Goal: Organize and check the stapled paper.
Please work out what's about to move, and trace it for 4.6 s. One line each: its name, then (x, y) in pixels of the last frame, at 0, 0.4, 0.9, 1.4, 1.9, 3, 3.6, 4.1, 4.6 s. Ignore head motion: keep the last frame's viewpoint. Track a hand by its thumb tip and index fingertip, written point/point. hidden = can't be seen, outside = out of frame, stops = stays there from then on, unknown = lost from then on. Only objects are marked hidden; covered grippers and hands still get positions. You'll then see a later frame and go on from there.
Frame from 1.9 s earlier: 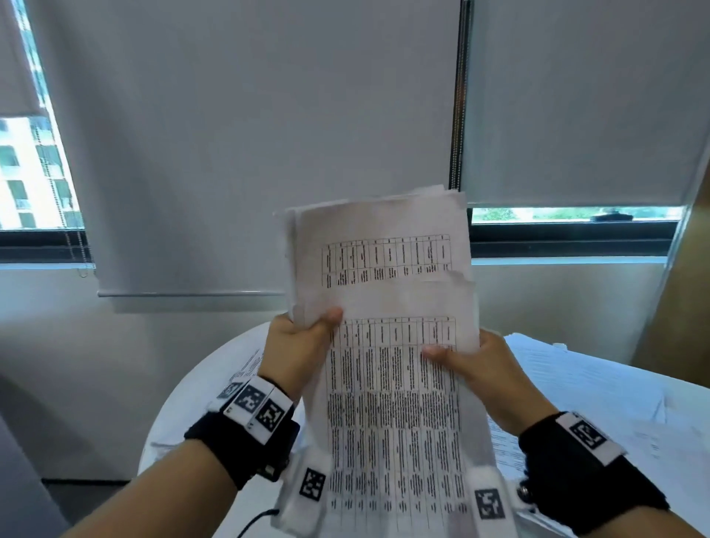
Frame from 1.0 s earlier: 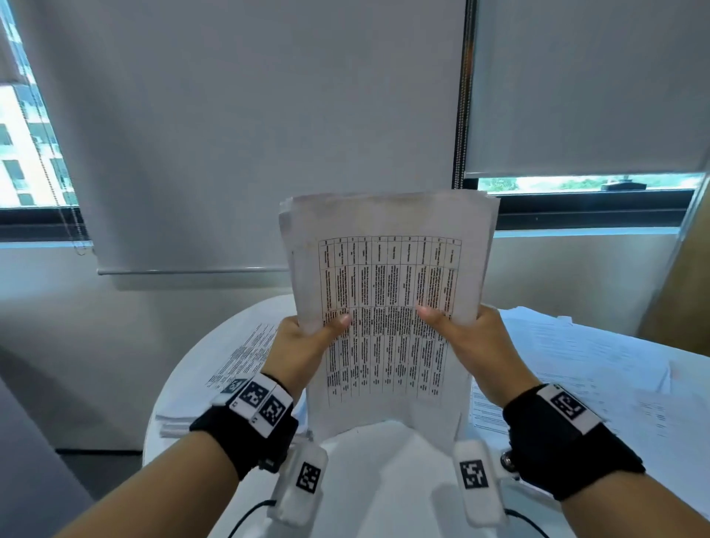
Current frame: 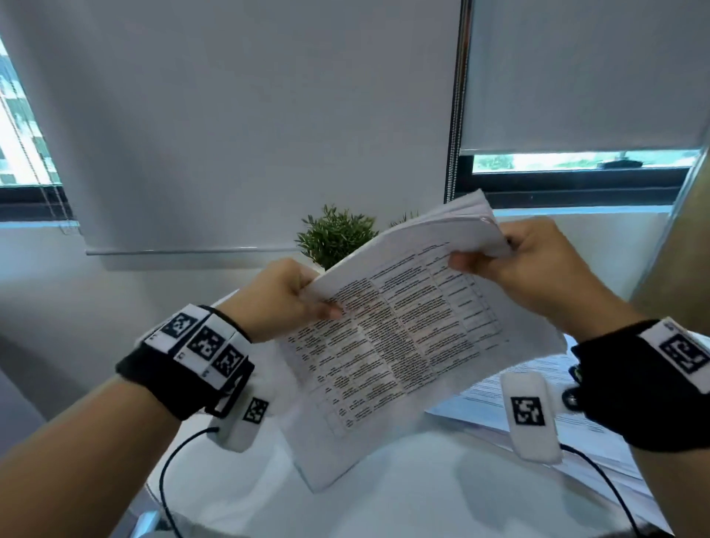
stack of printed table sheets: (402, 336) (391, 344) (376, 379) (371, 374) (374, 353) (278, 369) (262, 383) (277, 370) (276, 360)
blue stapler: hidden hidden hidden hidden hidden hidden (405, 258) (338, 212) (312, 219)
left hand: (346, 313)/(339, 311) (277, 344)/(277, 322) (283, 380)/(277, 347) (277, 385)/(271, 353) (288, 307)/(208, 239) (254, 280)/(266, 299) (237, 298)/(249, 319) (270, 281)/(274, 313) (283, 278)/(274, 311)
right hand: (444, 262)/(448, 255) (495, 307)/(492, 301) (473, 349)/(467, 347) (466, 358)/(463, 352) (442, 322)/(446, 330) (388, 321)/(400, 316) (392, 253)/(397, 258) (333, 188)/(349, 185) (305, 181)/(317, 191)

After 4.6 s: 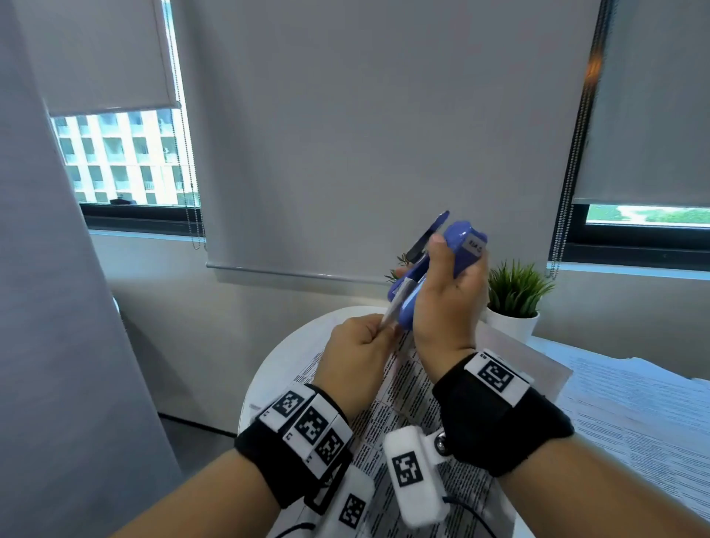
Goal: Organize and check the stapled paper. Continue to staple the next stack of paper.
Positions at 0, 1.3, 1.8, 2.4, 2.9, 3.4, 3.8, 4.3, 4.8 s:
stack of printed table sheets: (408, 413) hidden hidden hidden (344, 364) stops
blue stapler: (437, 268) hidden hidden hidden outside outside outside outside outside
paper stack marked TASKLIST: (649, 455) (649, 455) (649, 455) (649, 455) outside outside outside (584, 501) outside

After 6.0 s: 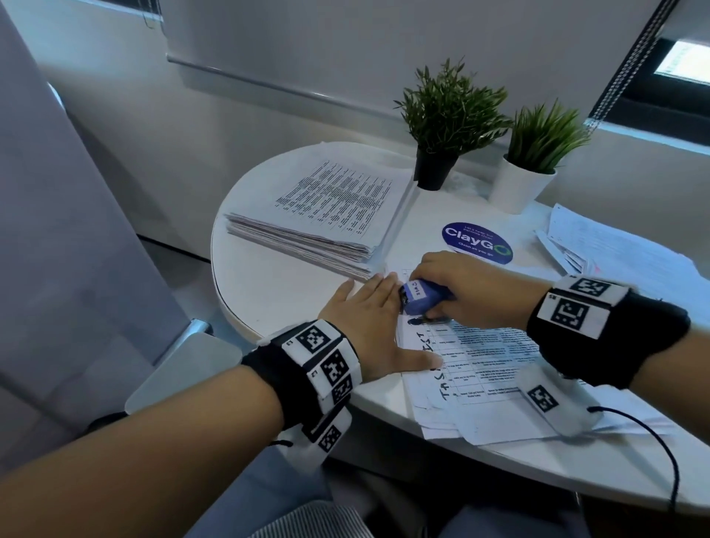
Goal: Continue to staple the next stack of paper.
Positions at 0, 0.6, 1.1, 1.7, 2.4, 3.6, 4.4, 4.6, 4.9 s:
blue stapler: (428, 296) (418, 297) (417, 296) (411, 306) (422, 304) (458, 276) hidden hidden hidden
paper stack marked TASKLIST: (510, 361) (500, 364) (495, 362) (502, 360) (501, 358) (493, 352) stops
left hand: (441, 358)/(404, 278) (437, 358)/(410, 277) (433, 359)/(406, 275) (435, 356)/(422, 301) (431, 356)/(399, 274) (421, 285)/(401, 281) unknown
right hand: (423, 314)/(414, 293) (410, 319)/(419, 299) (406, 317)/(426, 301) (413, 315)/(415, 293) (404, 316)/(431, 308) (413, 267)/(444, 278) unknown

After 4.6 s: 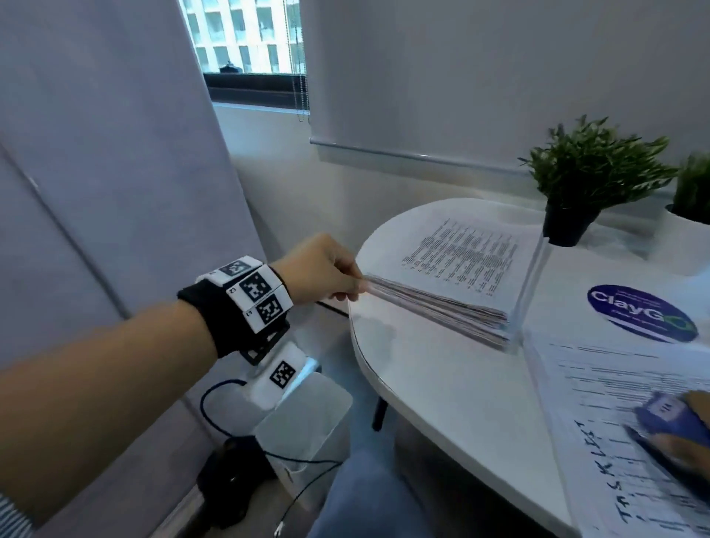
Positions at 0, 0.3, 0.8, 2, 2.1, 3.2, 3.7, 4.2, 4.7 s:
blue stapler: hidden hidden hidden hidden hidden (682, 445) (661, 436) (673, 459) (657, 449)
paper stack marked TASKLIST: (643, 444) (643, 444) (643, 444) (643, 444) (643, 444) outside outside outside outside

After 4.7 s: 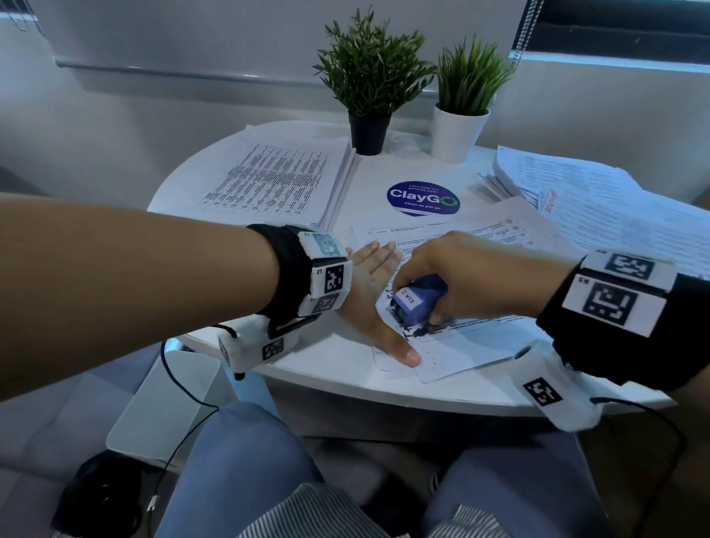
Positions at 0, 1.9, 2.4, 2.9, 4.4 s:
blue stapler: (422, 300) (415, 317) (438, 318) (422, 256) hidden
paper stack marked TASKLIST: (472, 294) hidden hidden (475, 287) (383, 269)
right hand: (428, 327)/(386, 299) (404, 340)/(403, 310) (406, 333)/(395, 330) (400, 287)/(426, 264) unknown

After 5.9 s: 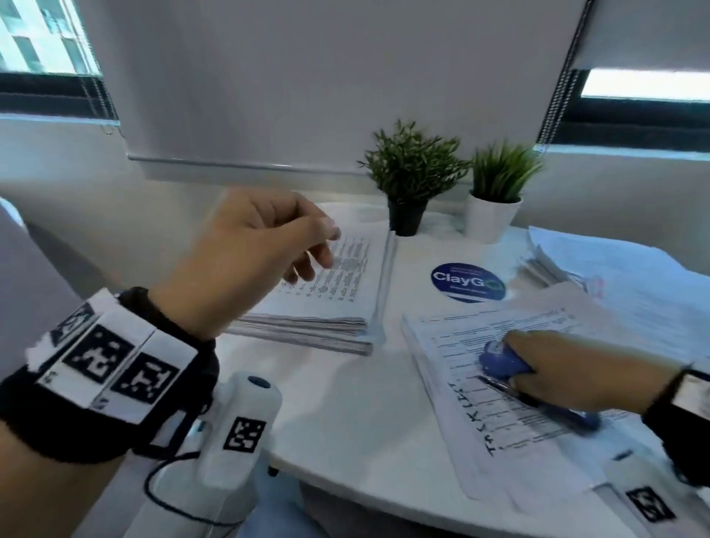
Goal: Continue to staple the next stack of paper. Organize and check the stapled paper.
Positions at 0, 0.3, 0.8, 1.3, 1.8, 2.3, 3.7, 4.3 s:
blue stapler: hidden (545, 363) (502, 268) (511, 269) (520, 270) (520, 270) hidden hidden
paper stack marked TASKLIST: (527, 394) (597, 401) (597, 365) (590, 374) (583, 392) (581, 389) (600, 195) outside

